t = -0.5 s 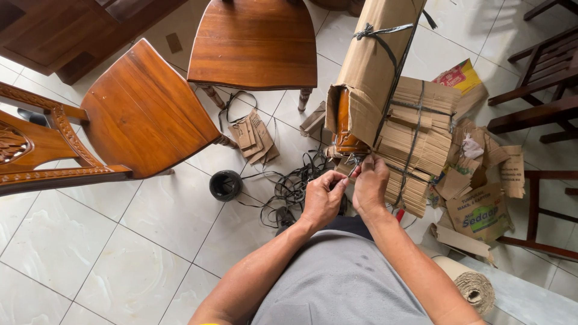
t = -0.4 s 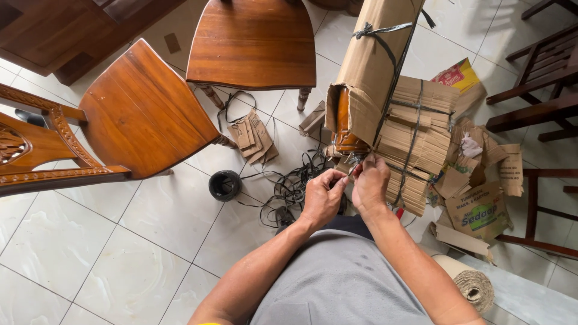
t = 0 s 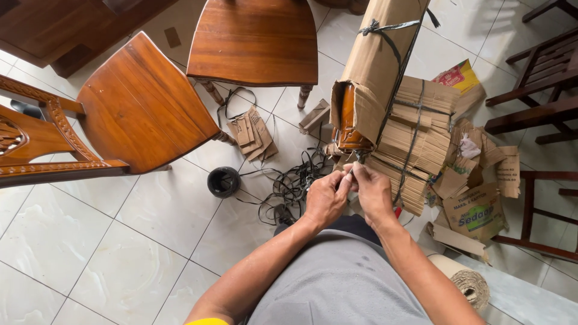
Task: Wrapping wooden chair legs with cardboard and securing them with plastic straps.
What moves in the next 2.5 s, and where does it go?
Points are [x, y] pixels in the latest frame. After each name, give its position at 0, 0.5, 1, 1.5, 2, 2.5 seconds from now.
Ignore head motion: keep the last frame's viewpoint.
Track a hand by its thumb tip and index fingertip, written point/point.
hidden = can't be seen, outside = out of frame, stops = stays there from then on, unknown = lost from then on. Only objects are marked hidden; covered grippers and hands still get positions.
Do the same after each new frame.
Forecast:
black plastic tying strap: [350, 168] [347, 173] [340, 166] [348, 160] [342, 157] [340, 159]
left hand: [349, 178]/[350, 186] [348, 188]/[341, 203] [323, 170]/[314, 183] [344, 179]/[346, 190] [338, 183]/[334, 194] [348, 180]/[351, 194]
right hand: [355, 163]/[345, 168] [354, 158]/[349, 160] [362, 160]/[356, 154] [362, 157]/[359, 154] [357, 155]/[352, 150] [346, 155]/[344, 159]

